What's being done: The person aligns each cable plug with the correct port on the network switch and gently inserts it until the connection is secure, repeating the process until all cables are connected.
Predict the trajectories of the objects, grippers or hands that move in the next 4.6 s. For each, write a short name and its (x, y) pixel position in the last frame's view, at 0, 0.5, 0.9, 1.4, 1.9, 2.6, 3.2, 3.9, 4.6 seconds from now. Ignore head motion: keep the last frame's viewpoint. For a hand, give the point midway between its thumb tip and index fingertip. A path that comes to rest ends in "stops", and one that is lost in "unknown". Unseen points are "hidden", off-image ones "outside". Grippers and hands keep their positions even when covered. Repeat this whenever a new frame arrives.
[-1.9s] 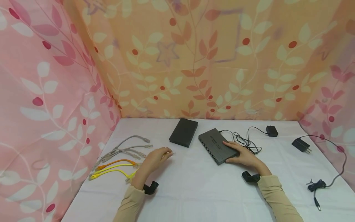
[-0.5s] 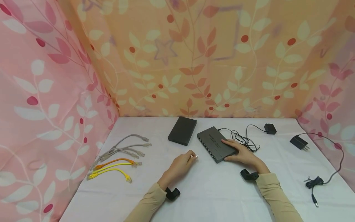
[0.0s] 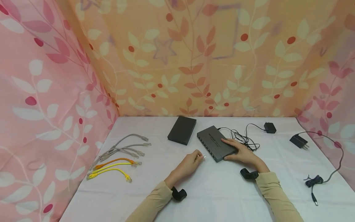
lime-yellow ethernet cable: (203, 157) (208, 157) (211, 157) (212, 157) (212, 157) hidden hidden hidden hidden
left hand: (202, 158) (208, 160) (210, 160) stops

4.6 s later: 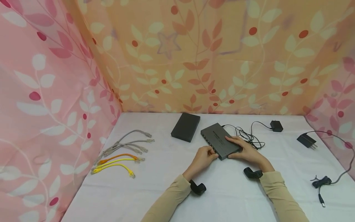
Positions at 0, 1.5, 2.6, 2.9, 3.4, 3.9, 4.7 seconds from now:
left hand: (216, 157) (206, 158) (184, 160) (180, 161) (169, 163) (158, 167) (141, 178)

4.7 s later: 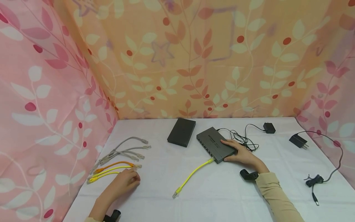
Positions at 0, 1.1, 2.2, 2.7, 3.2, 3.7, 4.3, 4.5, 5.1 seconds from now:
golden-yellow ethernet cable: (111, 173) (104, 178) (114, 188) (122, 187) (131, 185) (142, 183) (151, 181) (154, 180) (158, 177)
left hand: (138, 184) (129, 183) (152, 175) (161, 173) (169, 173) (177, 172) (183, 163) (185, 162) (191, 163)

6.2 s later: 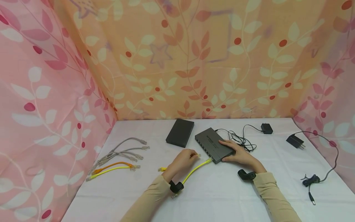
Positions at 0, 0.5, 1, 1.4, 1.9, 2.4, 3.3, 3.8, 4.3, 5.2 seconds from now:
golden-yellow ethernet cable: (167, 169) (171, 167) (174, 166) (172, 168) (174, 168) (174, 167) (187, 167) (187, 165) (189, 164) (179, 167)
left hand: (198, 158) (202, 156) (205, 156) stops

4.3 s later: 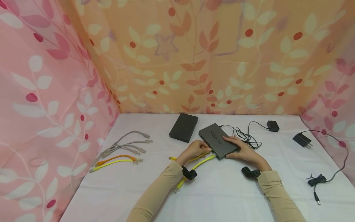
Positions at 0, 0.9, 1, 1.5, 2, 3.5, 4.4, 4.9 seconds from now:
golden-yellow ethernet cable: (192, 160) (182, 163) (182, 164) (183, 165) (184, 167) (184, 168) (198, 164) (198, 164)
left hand: (210, 151) (210, 151) (210, 151) (211, 153) (211, 154) (210, 158) (197, 156) (190, 157)

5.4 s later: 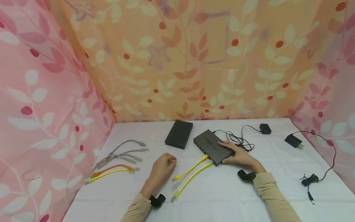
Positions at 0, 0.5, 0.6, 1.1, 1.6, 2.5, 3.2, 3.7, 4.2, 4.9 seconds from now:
orange ethernet cable: (115, 166) (115, 166) (115, 166) (115, 166) (115, 166) (108, 174) (116, 176) (126, 173) (135, 173) (144, 175)
left hand: (175, 162) (163, 163) (160, 163) (145, 166) (134, 170) (133, 165) (145, 162) (154, 161) (163, 160) (174, 161)

